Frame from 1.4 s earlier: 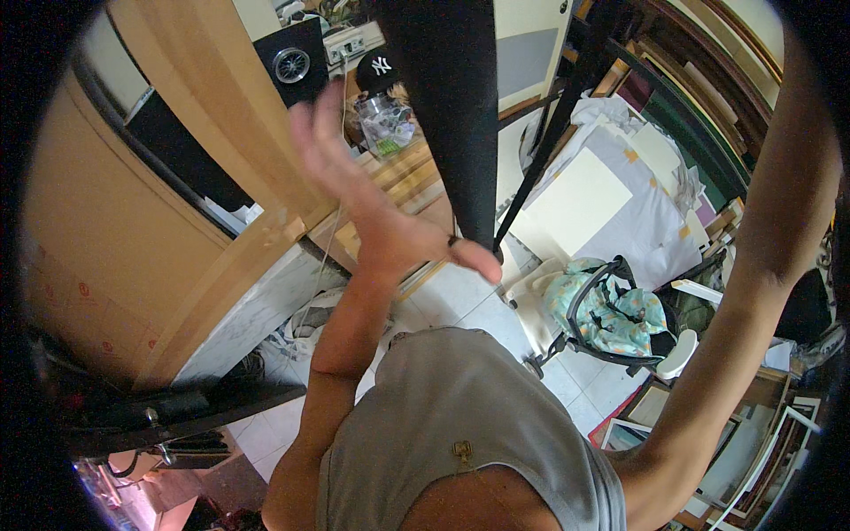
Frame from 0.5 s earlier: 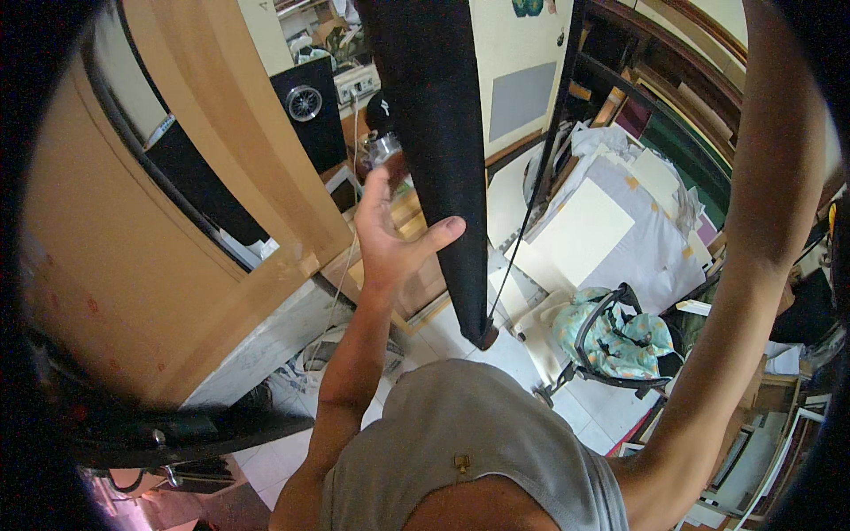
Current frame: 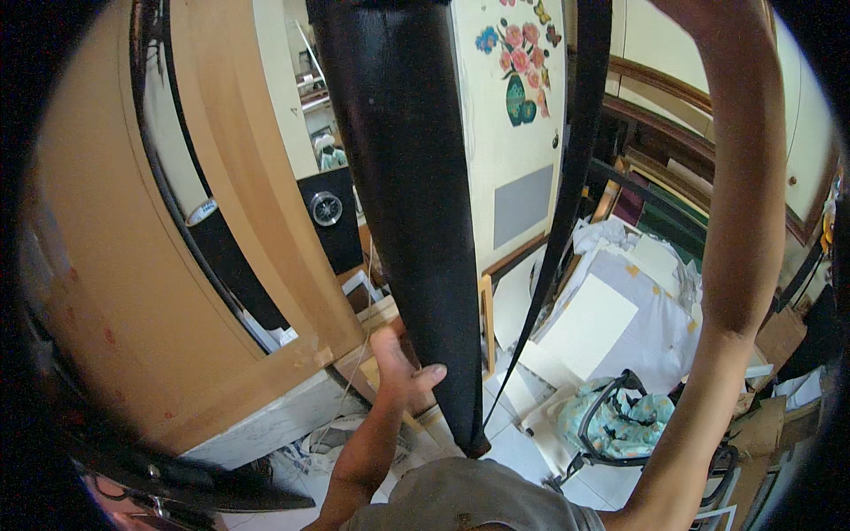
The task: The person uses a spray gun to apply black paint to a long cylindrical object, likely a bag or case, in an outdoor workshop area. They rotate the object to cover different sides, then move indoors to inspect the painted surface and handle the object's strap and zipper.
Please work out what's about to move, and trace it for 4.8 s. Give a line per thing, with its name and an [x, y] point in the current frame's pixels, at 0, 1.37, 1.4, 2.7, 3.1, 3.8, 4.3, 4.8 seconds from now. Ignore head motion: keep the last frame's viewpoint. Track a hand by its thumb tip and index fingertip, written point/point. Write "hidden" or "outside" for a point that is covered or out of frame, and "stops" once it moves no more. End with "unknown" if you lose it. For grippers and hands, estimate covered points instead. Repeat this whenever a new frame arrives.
long black leather case with strap: [418, 226] [432, 286] [436, 286] [449, 252] [462, 292] [488, 329] [506, 322] [471, 261]
left hand: [436, 369]/[420, 311] [440, 410]/[428, 310] [437, 416]/[429, 319] [407, 392]/[372, 339] [371, 403]/[339, 340] [325, 389]/[303, 347] [331, 386]/[301, 353] [396, 394]/[377, 345]

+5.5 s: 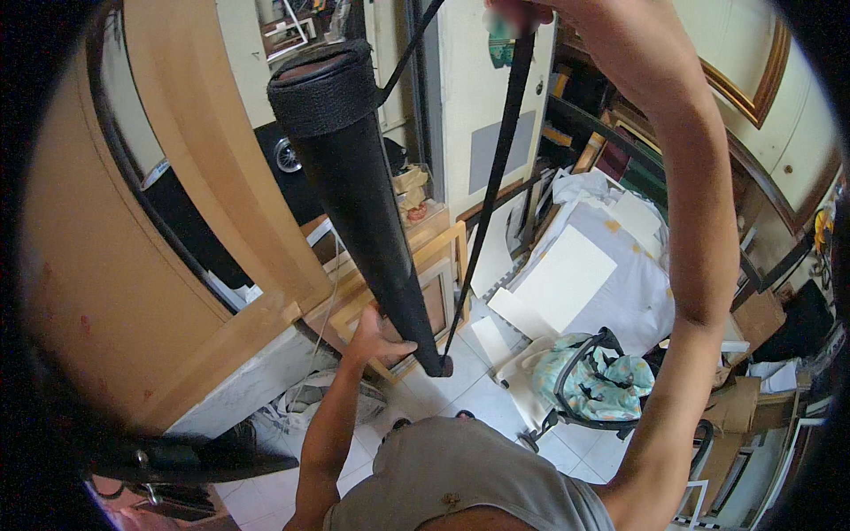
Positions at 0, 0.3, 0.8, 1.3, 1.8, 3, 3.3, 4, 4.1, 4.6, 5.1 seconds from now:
long black leather case with strap: [369, 219] [378, 229] [418, 243] [421, 216] [379, 221] [307, 179] [290, 169] [336, 205] [343, 209] [376, 261] [380, 286]
left hand: [410, 347]/[399, 301] [424, 342]/[406, 294] [462, 345]/[442, 306] [437, 340]/[421, 297] [390, 312]/[376, 255] unknown

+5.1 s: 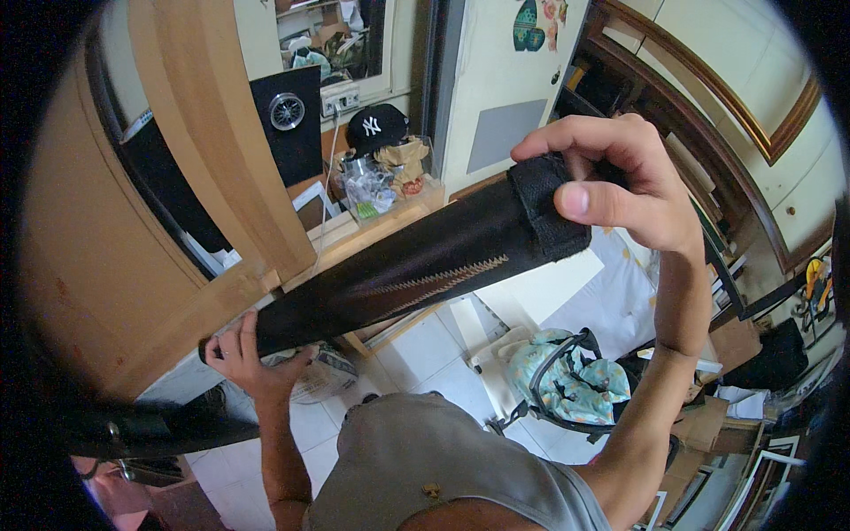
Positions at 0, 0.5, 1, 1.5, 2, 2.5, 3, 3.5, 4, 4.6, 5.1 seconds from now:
long black leather case with strap: [385, 279] [381, 301] [367, 314] [361, 327] [357, 298] [314, 283] [334, 286] [373, 316] [432, 333] [430, 321] [442, 363]
left hand: [297, 348]/[252, 314] [282, 349]/[242, 308] [277, 362]/[245, 309] [289, 382]/[265, 333] [297, 378]/[272, 332] [325, 360]/[313, 320] [364, 346]/[340, 305] [332, 266]/[337, 213] [417, 274]/[441, 243] [406, 231]/[402, 209] [446, 337]/[433, 283]
right hand: [568, 209]/[530, 155] [558, 200]/[545, 205] [537, 214]/[549, 216] [504, 204]/[514, 196] [496, 232]/[455, 142] [423, 217]/[454, 189] [350, 223]/[377, 216] [396, 255]/[434, 249] [469, 248]/[522, 243] [492, 335]/[567, 273] [522, 344]/[583, 274]

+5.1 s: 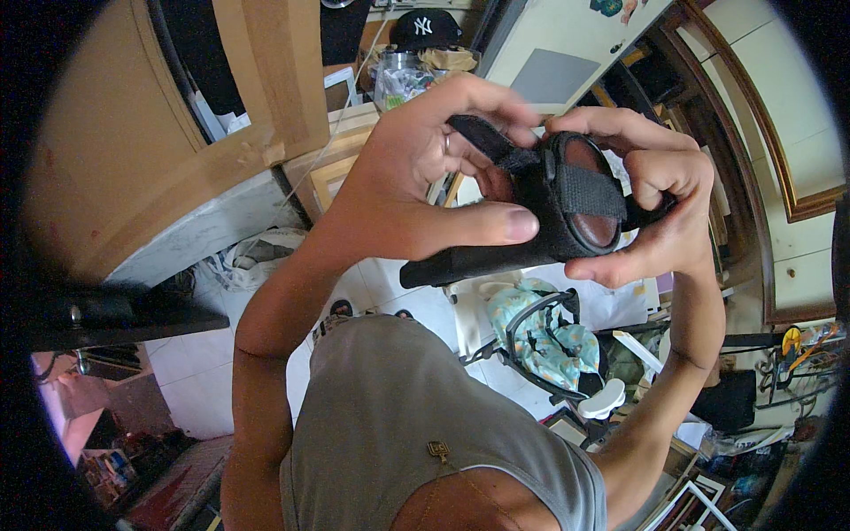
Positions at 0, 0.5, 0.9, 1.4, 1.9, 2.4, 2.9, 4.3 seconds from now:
long black leather case with strap: [498, 252] [501, 264] [503, 252] [498, 227] [514, 233] [490, 232] [473, 227] [266, 111]
left hand: [523, 217]/[527, 150] [531, 230]/[531, 175] [566, 195]/[536, 166] [452, 300]/[448, 217] [439, 284]/[436, 232] [402, 277]/[403, 225] [380, 272]/[386, 220] [312, 244]/[338, 173]
right hand: [582, 257]/[662, 204] [580, 282]/[669, 228] [579, 283]/[675, 233] [606, 253]/[690, 204] [641, 268]/[719, 220] [637, 268]/[712, 221] [628, 273]/[691, 225] [518, 243]/[509, 232]

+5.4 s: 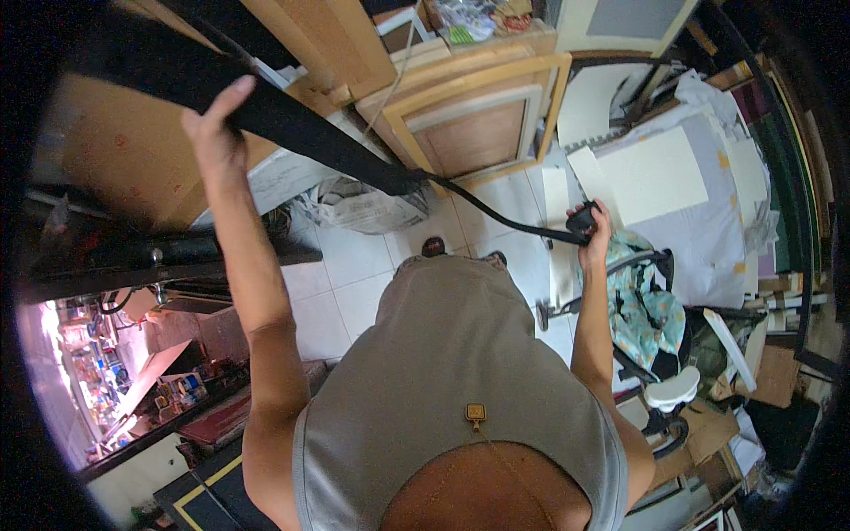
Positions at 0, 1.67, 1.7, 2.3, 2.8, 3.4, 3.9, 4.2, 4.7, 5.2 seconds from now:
long black leather case with strap: [246, 104] [376, 73] [380, 70] [395, 97] [398, 98] [395, 100] [399, 120] [391, 131] [260, 138] [121, 420]
left hand: [244, 84]/[224, 66] [406, 160]/[360, 123] [407, 161]/[362, 122] [362, 162]/[341, 110] [332, 159]/[318, 101] [314, 159]/[302, 96] [302, 198]/[321, 137] [311, 221]/[345, 181] [270, 217]/[273, 169] unknown
right hand: [594, 212]/[594, 198] outside outside outside [586, 17]/[590, 21] [588, 46]/[601, 36] [616, 40]/[576, 30] [617, 34]/[556, 0] [463, 48]/[451, 35] [336, 319]/[320, 294]

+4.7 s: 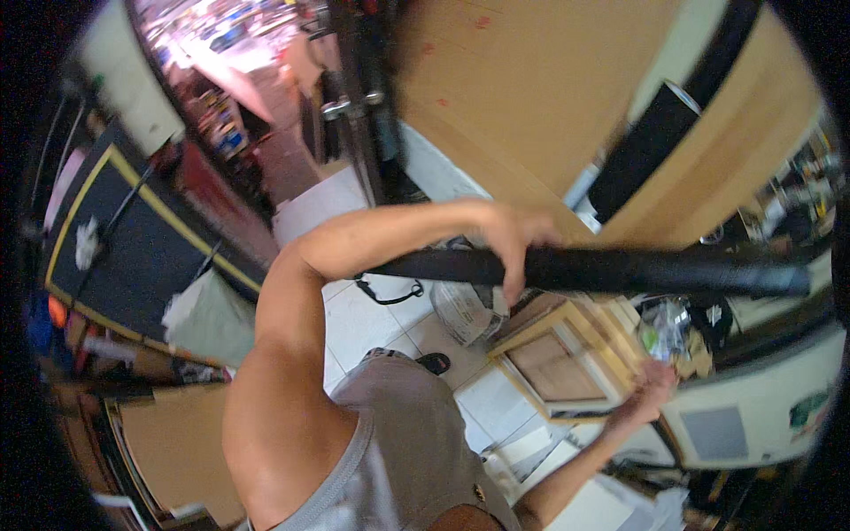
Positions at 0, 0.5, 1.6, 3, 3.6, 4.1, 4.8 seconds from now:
long black leather case with strap: [571, 269] [209, 117] [195, 77] [216, 49] [243, 33] [249, 25] [241, 17]
left hand: [506, 305]/[539, 279] outside [215, 108]/[214, 91] [232, 51]/[225, 50] [249, 32]/[245, 32] [247, 28]/[239, 19] [246, 22]/[243, 22]
right hand: [654, 381]/[659, 360] [366, 315]/[384, 291] [263, 78]/[257, 70] [270, 65]/[271, 66] [246, 45]/[248, 39] [248, 31]/[248, 27] [244, 25]/[245, 22]

